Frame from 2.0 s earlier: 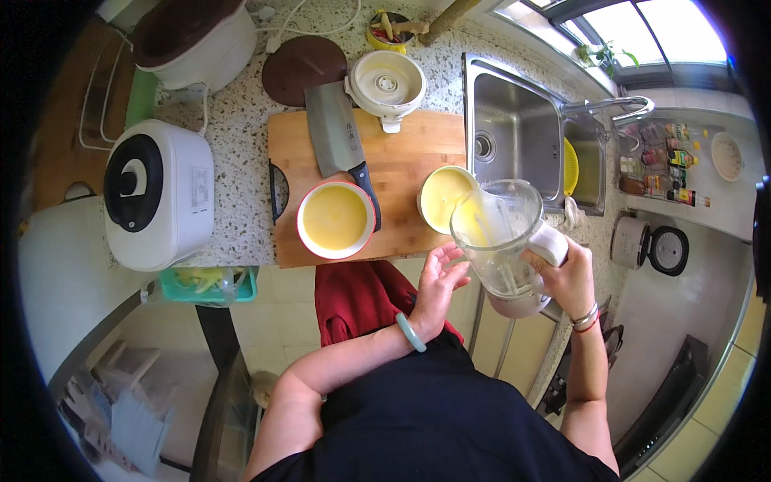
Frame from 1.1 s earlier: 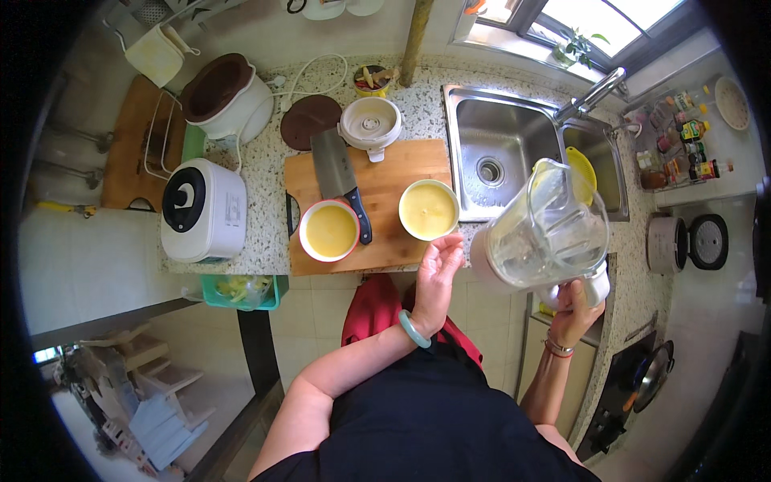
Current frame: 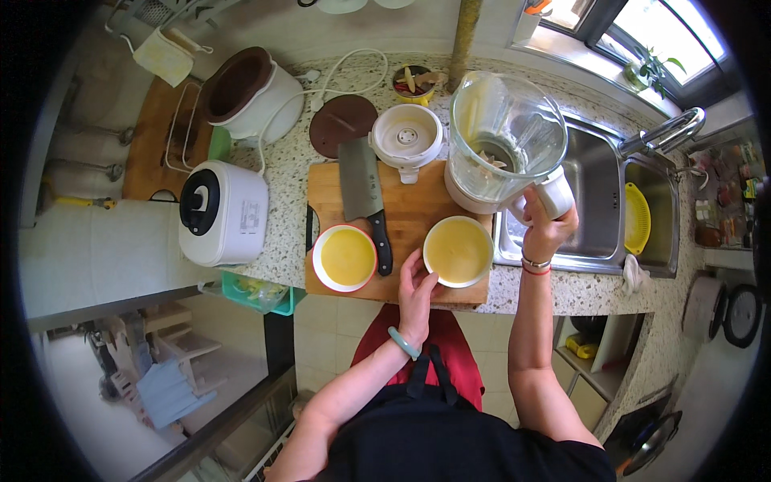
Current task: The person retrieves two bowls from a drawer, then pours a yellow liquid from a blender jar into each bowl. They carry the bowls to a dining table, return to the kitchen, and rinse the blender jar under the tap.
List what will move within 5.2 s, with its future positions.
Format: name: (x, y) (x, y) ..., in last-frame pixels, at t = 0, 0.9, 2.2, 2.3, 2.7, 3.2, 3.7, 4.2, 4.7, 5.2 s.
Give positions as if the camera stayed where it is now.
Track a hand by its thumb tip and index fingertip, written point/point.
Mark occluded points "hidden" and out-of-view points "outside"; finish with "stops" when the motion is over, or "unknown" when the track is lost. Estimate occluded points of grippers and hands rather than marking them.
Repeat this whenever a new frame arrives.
glass blender jar: (502, 147) (478, 150) (475, 156) stops
white bowl: (458, 251) (458, 251) (458, 251) (458, 251) (458, 251) (458, 251) (450, 257) (442, 264) stops
left hand: (435, 272)/(421, 251) (439, 278)/(423, 254) (423, 259)/(419, 241) (424, 258)/(419, 241) (429, 262)/(422, 241) (425, 263)/(420, 242) (414, 265)/(417, 248) (403, 269)/(407, 253) (406, 274)/(407, 256) (408, 273)/(405, 256)
right hand: (527, 188)/(539, 193) (488, 199)/(503, 202) (516, 236)/(512, 222) (513, 237)/(512, 221) (486, 241)/(497, 226) (498, 237)/(493, 225) (487, 246)/(482, 238) (481, 256)/(482, 243) (486, 243)/(496, 225) (493, 256)/(491, 252)

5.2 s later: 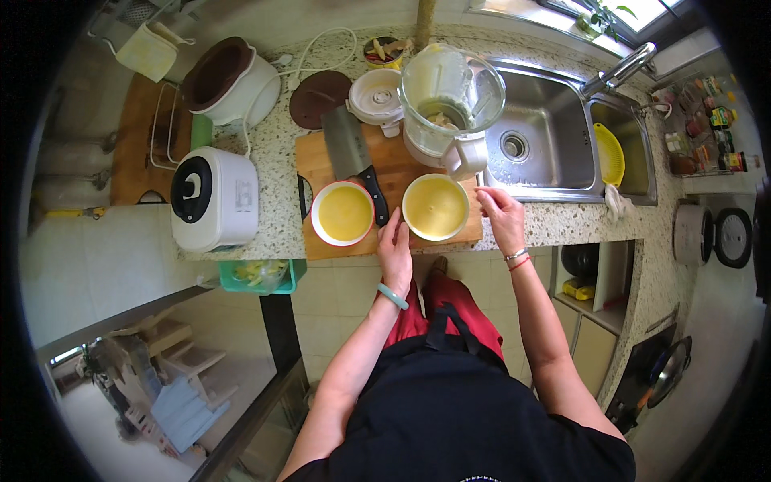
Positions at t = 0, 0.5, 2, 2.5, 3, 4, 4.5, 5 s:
white bowl: (435, 206) (437, 208) (436, 217) (423, 246) (309, 308) (178, 402) (149, 399) (134, 396)
left hand: (403, 224)/(397, 209) (423, 233)/(399, 204) (444, 254)/(406, 198) (435, 288)/(386, 227) unknown
right hand: (481, 193)/(478, 190) (457, 239)/(474, 179) (449, 254)/(462, 187) (442, 284)/(452, 212) (350, 335)/(310, 265) (195, 407)/(154, 383) (157, 398)/(132, 385) (140, 394)/(121, 384)

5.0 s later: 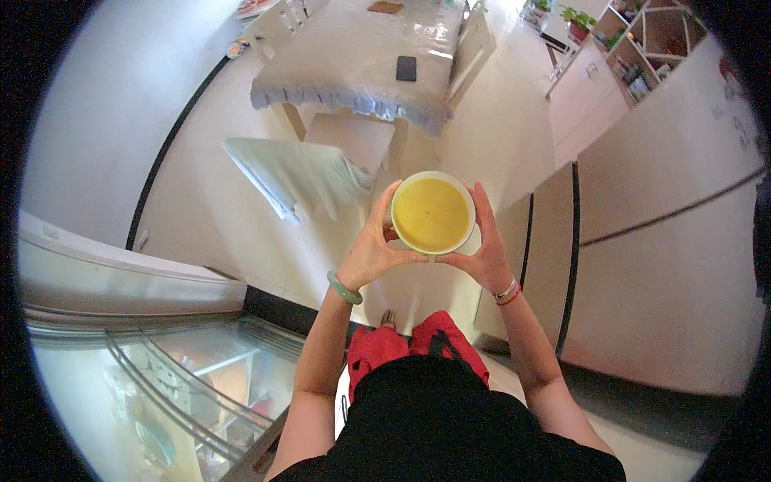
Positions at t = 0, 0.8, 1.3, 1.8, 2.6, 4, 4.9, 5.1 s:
white bowl: (432, 213) (384, 65) (356, 60) (349, 64) (339, 49) hidden hidden hidden
left hand: (426, 260)/(399, 180) (389, 86)/(358, 58) (360, 74)/(338, 57) (350, 74)/(332, 61) (347, 69)/(318, 63) unknown
right hand: (436, 260)/(477, 183) (398, 84)/(403, 40) (366, 74)/(371, 44) (357, 77)/(362, 52) (358, 59)/(362, 35) outside outside outside

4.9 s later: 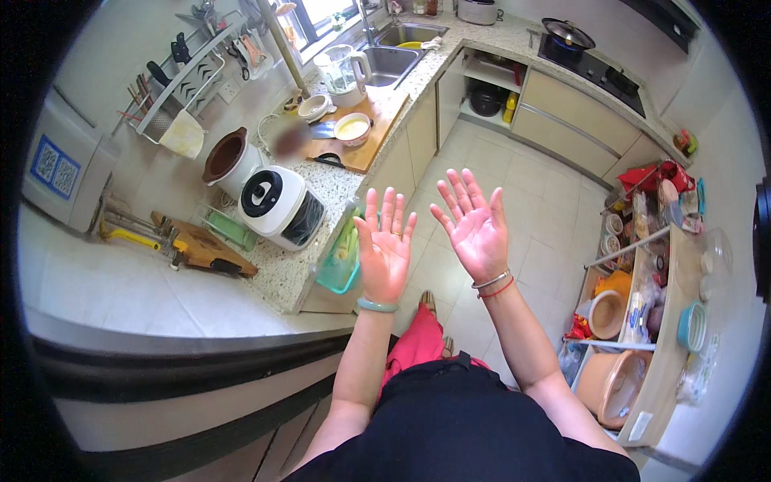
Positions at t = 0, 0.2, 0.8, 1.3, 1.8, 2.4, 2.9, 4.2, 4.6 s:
red-rimmed bowl: (352, 129) (352, 129) (352, 129) (352, 129) (353, 134) (347, 130) (338, 136) (349, 451) outside
left hand: (353, 220)/(374, 190) (343, 180)/(360, 158) (323, 150)/(328, 148) (333, 154)/(335, 159) (340, 152)/(340, 152) (335, 149)/(335, 149) (328, 159)/(324, 162) (371, 475)/(361, 465) outside
right hand: (502, 189)/(464, 171) (476, 140)/(440, 132) (398, 93)/(382, 104) (367, 128)/(360, 111) (376, 143)/(351, 118) (371, 137)/(343, 113) (368, 140)/(327, 120) (374, 422)/(306, 438) outside

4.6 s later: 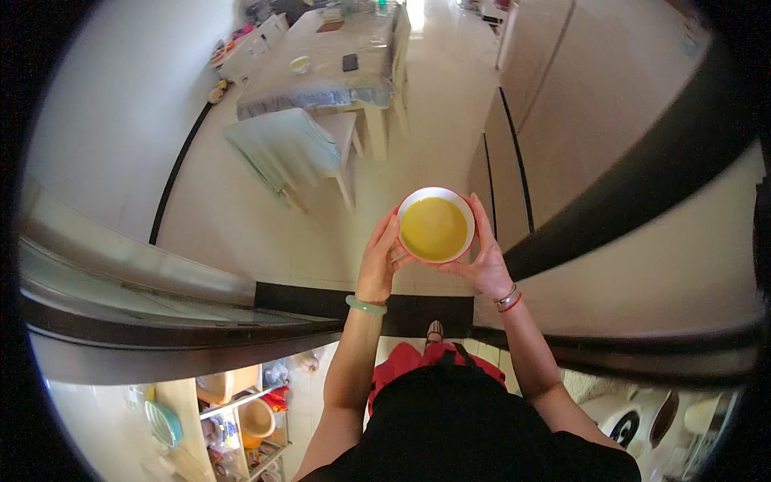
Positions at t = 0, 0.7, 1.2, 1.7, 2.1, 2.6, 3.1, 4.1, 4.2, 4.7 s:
red-rimmed bowl: (435, 225) (334, 103) (313, 68) (325, 42) (341, 27) (352, 28) (354, 39) (352, 31) stops
left hand: (393, 217)/(402, 209) (308, 109)/(318, 113) (291, 77)/(299, 81) (306, 50)/(313, 54) (325, 31)/(331, 36) (339, 30)/(345, 33) (342, 45)/(346, 48) (314, 40)/(318, 37) (304, 44)/(305, 42) (296, 82)/(276, 80)
right hand: (439, 268)/(475, 195) (349, 131)/(360, 77) (324, 85)/(329, 48) (335, 53)/(335, 27) (348, 38)/(352, 16) (356, 37)/(363, 19) (357, 43)/(361, 30) (357, 12)/(341, 19) (345, 15)/(328, 24) (294, 33)/(275, 46)

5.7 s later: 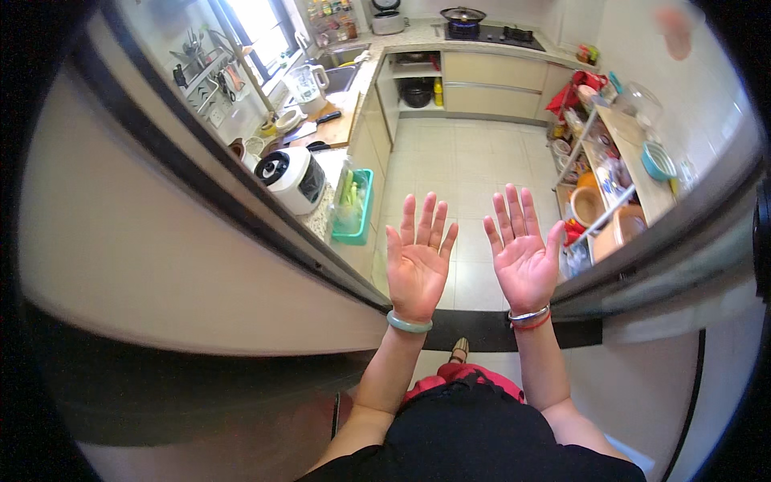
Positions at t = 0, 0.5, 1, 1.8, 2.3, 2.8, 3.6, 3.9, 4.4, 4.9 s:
white dishcloth: (361, 57) (361, 57) (361, 57) (361, 57) (361, 57) (362, 55) (338, 88) (339, 98) (344, 77) (346, 86)
left hand: (387, 226)/(411, 196) (362, 111)/(373, 95) (357, 73)/(362, 65) (345, 88)/(344, 86) (340, 102)/(340, 103) (353, 71)/(354, 72) (349, 94)/(344, 105) (353, 97)/(348, 104) (347, 86)/(345, 90) (352, 95)/(341, 101)
right hand: (565, 221)/(525, 188) (464, 83)/(432, 76) (426, 48)/(404, 48) (369, 72)/(357, 80) (352, 85)/(346, 94) (367, 64)/(366, 60) (349, 94)/(337, 93) (348, 99)/(340, 101) (346, 74)/(342, 80) (351, 84)/(347, 88)

